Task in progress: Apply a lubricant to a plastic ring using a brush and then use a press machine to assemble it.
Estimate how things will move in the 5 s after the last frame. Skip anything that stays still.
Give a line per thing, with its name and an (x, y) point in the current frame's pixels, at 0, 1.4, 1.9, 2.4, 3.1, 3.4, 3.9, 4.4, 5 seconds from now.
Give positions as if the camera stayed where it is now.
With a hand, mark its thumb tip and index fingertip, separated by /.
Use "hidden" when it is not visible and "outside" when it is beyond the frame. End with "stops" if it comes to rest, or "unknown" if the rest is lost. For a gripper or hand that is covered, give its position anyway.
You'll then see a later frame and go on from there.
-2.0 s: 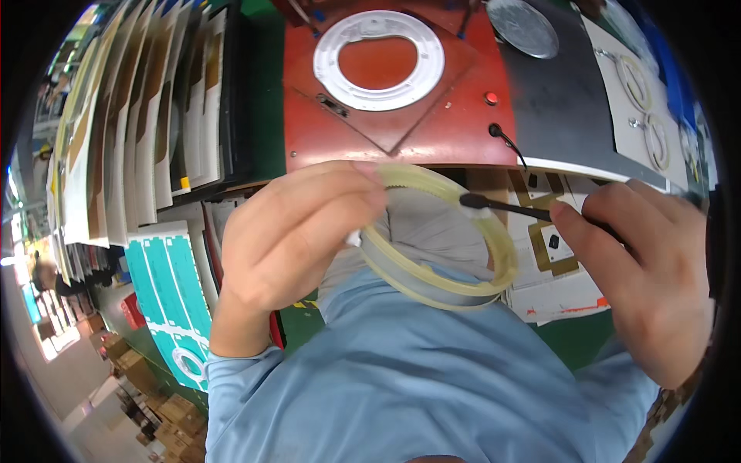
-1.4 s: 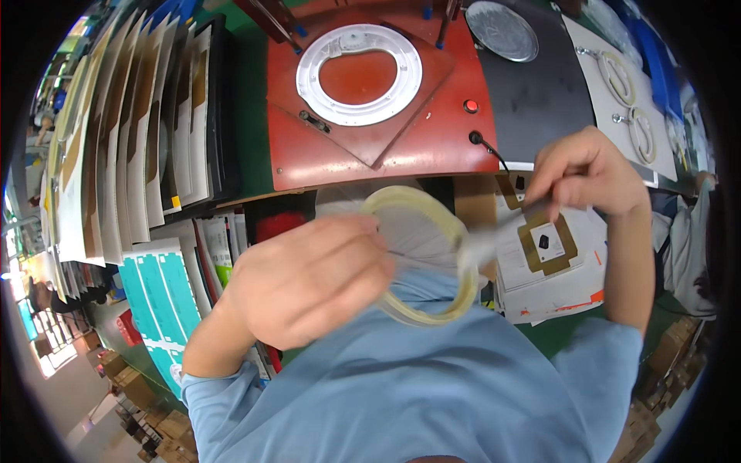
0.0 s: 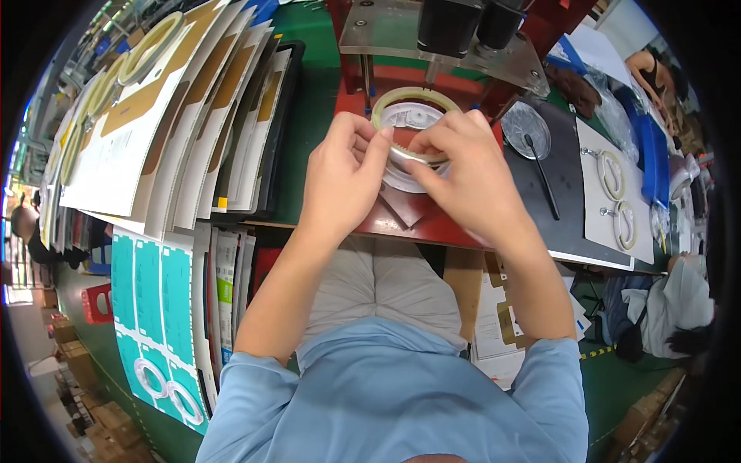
left hand: (388, 137)/(373, 143) (442, 160)/(427, 131) (420, 166)/(418, 133) (344, 189)/(328, 158) (344, 181)/(332, 153) (402, 177)/(403, 162) (393, 179)/(394, 170) (381, 179)/(382, 171) (381, 199)/(391, 176)

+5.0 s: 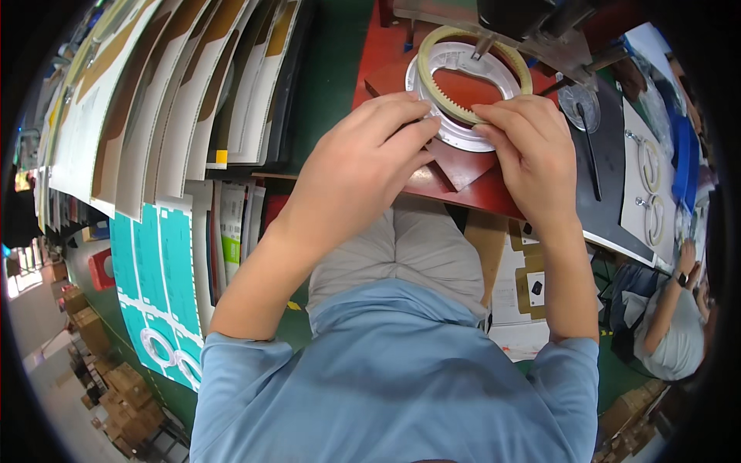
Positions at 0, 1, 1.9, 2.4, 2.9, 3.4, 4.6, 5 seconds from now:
yellowish toothed ring with grey strap: (474, 76) (469, 93) (463, 97) (462, 91) (470, 93) (462, 147) (457, 147) (460, 154)
white plastic ring housing: (463, 97) (463, 97) (463, 97) (463, 97) (471, 94) (463, 146) (451, 147) (457, 154)
black brush: (591, 152) (591, 152) (591, 152) (591, 152) (591, 152) (591, 152) (591, 108) (616, 144)
left hand: (420, 153)/(435, 126) (430, 77)/(419, 57) (428, 65)/(431, 51) (440, 68)/(426, 44) (438, 79)/(412, 73) (406, 132)/(415, 123) (380, 141)/(389, 126) (389, 145)/(398, 130)
right hand: (483, 129)/(485, 112) (461, 137)/(460, 118) (475, 84)/(502, 51) unknown

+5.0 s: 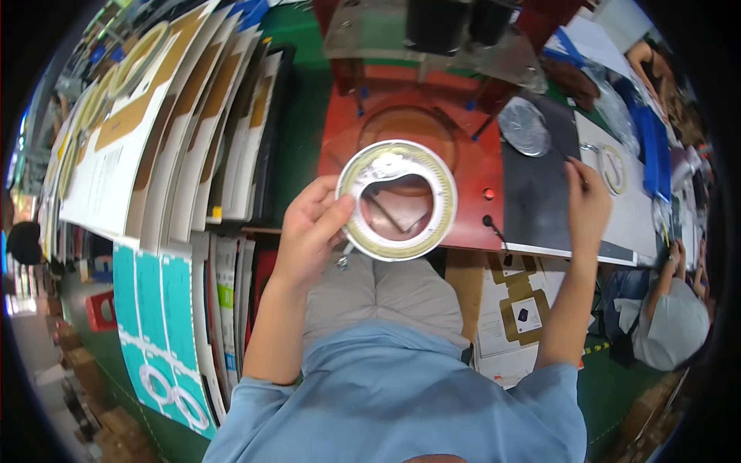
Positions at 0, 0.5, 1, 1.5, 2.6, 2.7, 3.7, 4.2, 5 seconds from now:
yellowish toothed ring with grey strap: (396, 200) (393, 238) (379, 238) (498, 229) (622, 224) (626, 228) (621, 262) stops
white plastic ring housing: (396, 200) (408, 234) (397, 235) (453, 233) (621, 225) (625, 228) (621, 262) stops
black brush: (565, 157) (497, 206) (495, 205) (536, 158) (536, 170) stops
white plastic ring housing: (156, 384) (156, 384) (156, 384) (156, 384) hidden hidden (152, 391) (143, 366) (404, 149)
left hand: (347, 200)/(355, 186) (372, 239)/(374, 212) (364, 235)/(369, 209) (359, 239)/(363, 214) (445, 283)/(451, 270) (433, 279)/(438, 269) (150, 348)/(140, 353) (141, 363)/(142, 362) (423, 204)/(438, 171)
right hand: (569, 168)/(570, 161) (520, 229)/(523, 209) (532, 230)/(534, 211) (540, 173)/(544, 167) (625, 239)/(615, 243) (623, 239)/(617, 244) (365, 300)/(364, 310) (365, 298)/(361, 303) (461, 233)/(458, 219)

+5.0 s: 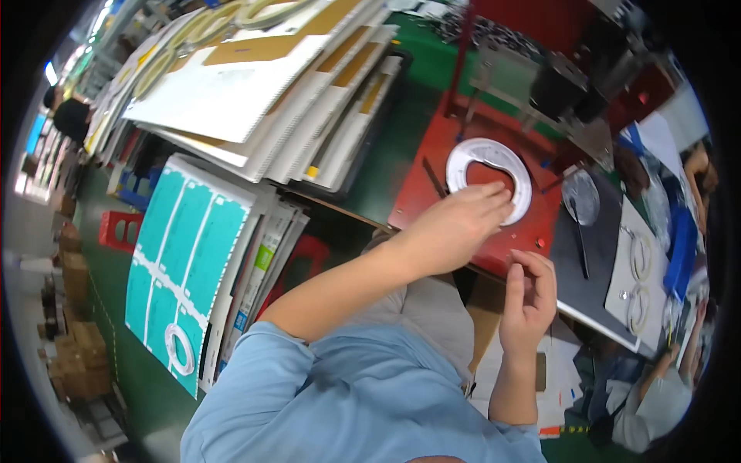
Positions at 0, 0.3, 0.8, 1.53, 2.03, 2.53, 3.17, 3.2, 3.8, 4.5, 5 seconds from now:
yellowish toothed ring with grey strap: (276, 8) (276, 8) (281, 6) (358, 86) (467, 278) (499, 287) (500, 278) (499, 278) (484, 285) (488, 297) (492, 304)
left hand: (489, 233)/(511, 209) (435, 214)/(472, 196) (261, 6)/(247, 6) (306, 26)/outside (426, 277)/(446, 245) (449, 287)/(465, 260) (450, 270)/(467, 243) (449, 268)/(466, 242) (434, 273)/(446, 246) (374, 270)/(375, 234) (368, 275)/(373, 247)
right hand: (514, 267)/(516, 255) (485, 232)/(490, 200) (462, 234)/(482, 197) (475, 274)/(480, 249) (486, 283)/(490, 259) (523, 296)/(530, 277) (581, 246)/(592, 242) (581, 246)/(592, 241) (525, 328)/(535, 268) (484, 332)/(509, 301) (488, 332)/(511, 306)

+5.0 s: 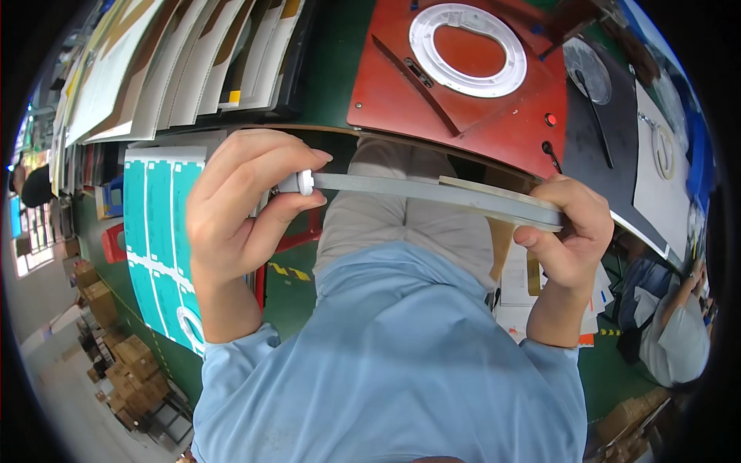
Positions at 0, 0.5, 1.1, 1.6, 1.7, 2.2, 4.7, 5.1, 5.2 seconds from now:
yellowish toothed ring with grey strap: (502, 205) (548, 245) (577, 295) (595, 303) (598, 304) (614, 290) hidden hidden hidden
left hand: (323, 196)/(312, 159) (402, 214)/(413, 186) (479, 263)/(489, 245) (531, 265)/(530, 255) (540, 272)/(540, 262) (559, 255)/(564, 246) unknown
right hand: (502, 243)/(528, 206) (546, 286)/(566, 255) (585, 325)/(585, 297) (631, 316)/(607, 314) (635, 315)/(609, 314) (641, 300)/(616, 294) (459, 219)/(446, 211) (423, 227)/(418, 222) (416, 231)/(419, 225)

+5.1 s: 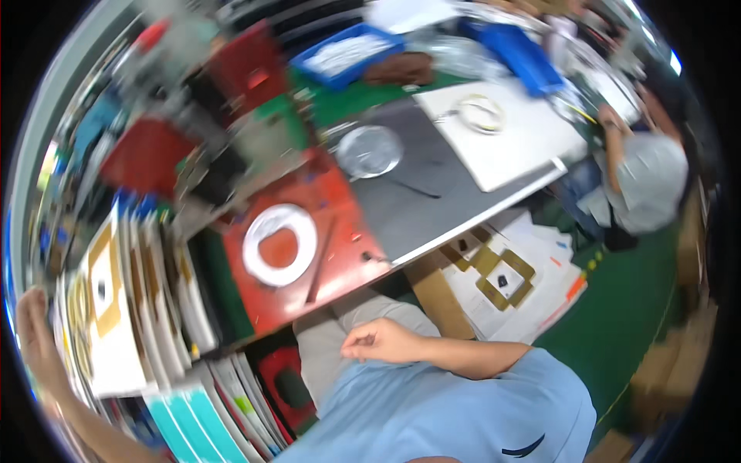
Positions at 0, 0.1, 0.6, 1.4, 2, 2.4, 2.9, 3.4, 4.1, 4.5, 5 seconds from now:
yellowish toothed ring with grey strap: hidden hidden hidden hidden (85, 328) (82, 317) (253, 376) (341, 325) (343, 307) (329, 302) (333, 305)
left hand: (48, 331)/(44, 317) (66, 364)/(62, 355) (143, 434)/(142, 433) outside (73, 304)/(69, 306) (77, 308)/(77, 312) (201, 379)/(187, 365) (305, 349)/(289, 321) (312, 333)/(299, 313) (301, 324)/(290, 307) (305, 327)/(295, 308)
right hand: (346, 356)/(344, 354) (346, 360)/(346, 355) (352, 342)/(353, 343) (326, 360)/(323, 359) (352, 350)/(349, 350) (339, 361)/(336, 357) (284, 383)/(259, 368) (337, 329)/(336, 319) (377, 263)/(372, 252) (422, 196)/(433, 179) (430, 182)/(437, 174)

